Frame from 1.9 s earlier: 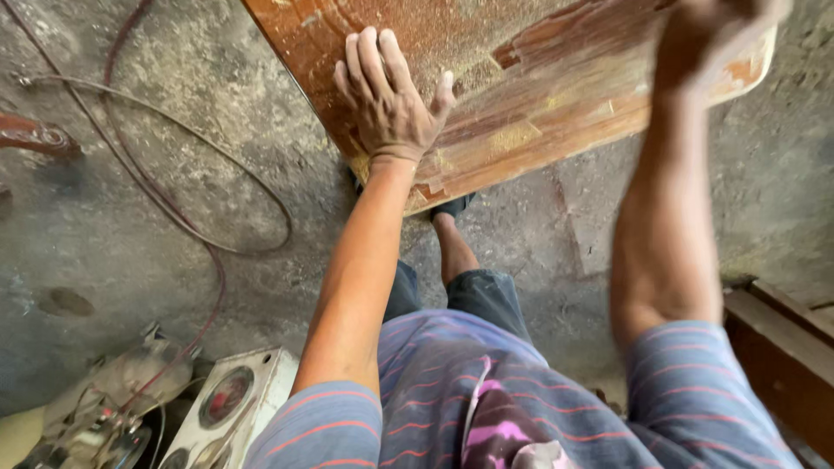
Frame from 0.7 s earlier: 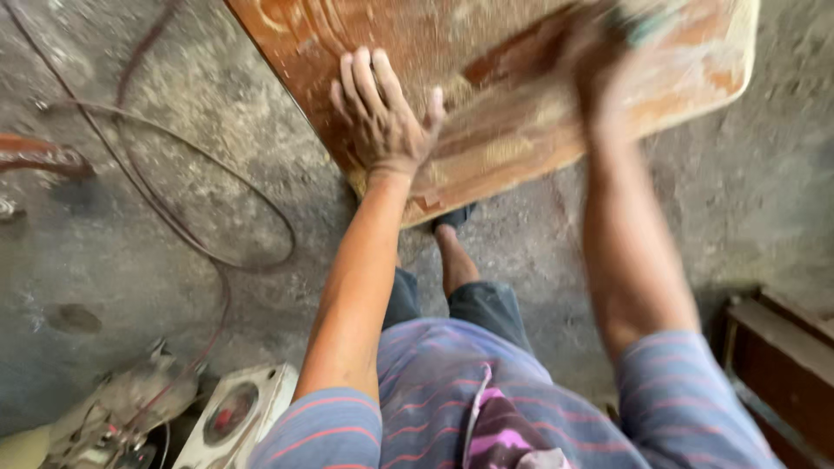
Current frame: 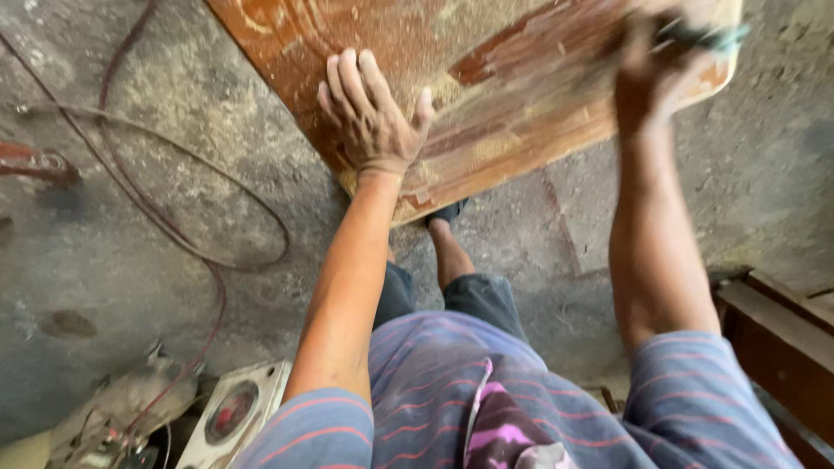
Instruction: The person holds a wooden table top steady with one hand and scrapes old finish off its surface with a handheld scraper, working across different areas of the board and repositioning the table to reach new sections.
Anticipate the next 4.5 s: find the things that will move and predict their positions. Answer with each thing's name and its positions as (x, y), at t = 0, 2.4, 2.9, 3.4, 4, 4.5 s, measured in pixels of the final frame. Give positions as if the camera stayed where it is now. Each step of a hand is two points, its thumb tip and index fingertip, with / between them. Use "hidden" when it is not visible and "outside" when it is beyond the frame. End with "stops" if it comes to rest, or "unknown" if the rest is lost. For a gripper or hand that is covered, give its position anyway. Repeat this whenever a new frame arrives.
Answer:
green-handled scraper: (697, 36) (699, 8) (753, 9) (725, 99) (707, 195) outside
wooden table top: (476, 78) (478, 80) (472, 76) (472, 74) (461, 89) (469, 79)
left hand: (425, 87)/(364, 49) (425, 87)/(362, 50) (413, 84)/(361, 51) (414, 80)/(361, 46) (618, 132)/(587, 67) (464, 50)/(443, 1)
right hand: (648, 20)/(677, 10) outside/(658, 10) (663, 8)/(656, 17) (692, 65)/(687, 76) (679, 167)/(691, 164) (768, 143)/(783, 143)

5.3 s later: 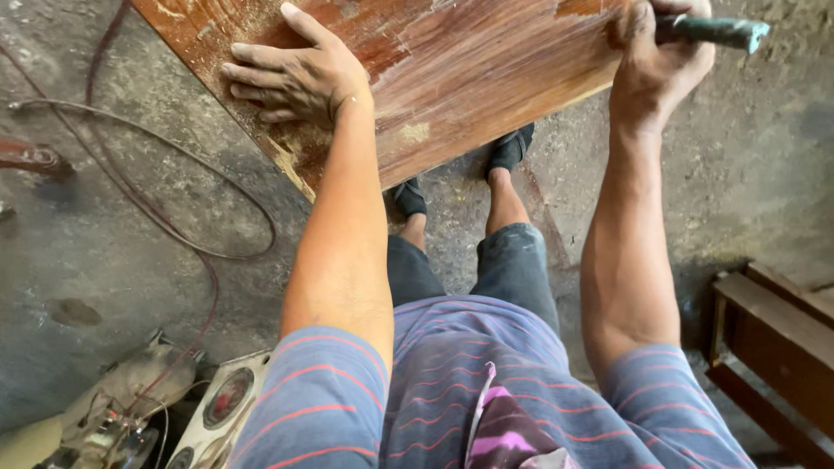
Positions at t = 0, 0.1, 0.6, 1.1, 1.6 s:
green-handled scraper: (701, 29) (701, 28) (616, 52) (661, 36) (688, 24)
right hand: (638, 10)/(648, 17) (640, 1)/(646, 14) (592, 16)/(600, 21) (616, 11)/(636, 14) (624, 9)/outside

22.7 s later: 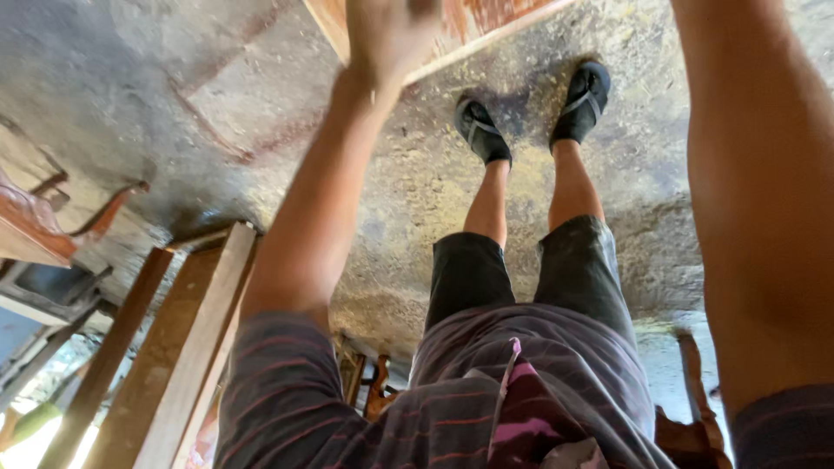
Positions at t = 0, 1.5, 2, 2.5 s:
green-handled scraper: hidden (469, 24) (442, 45) (416, 66)

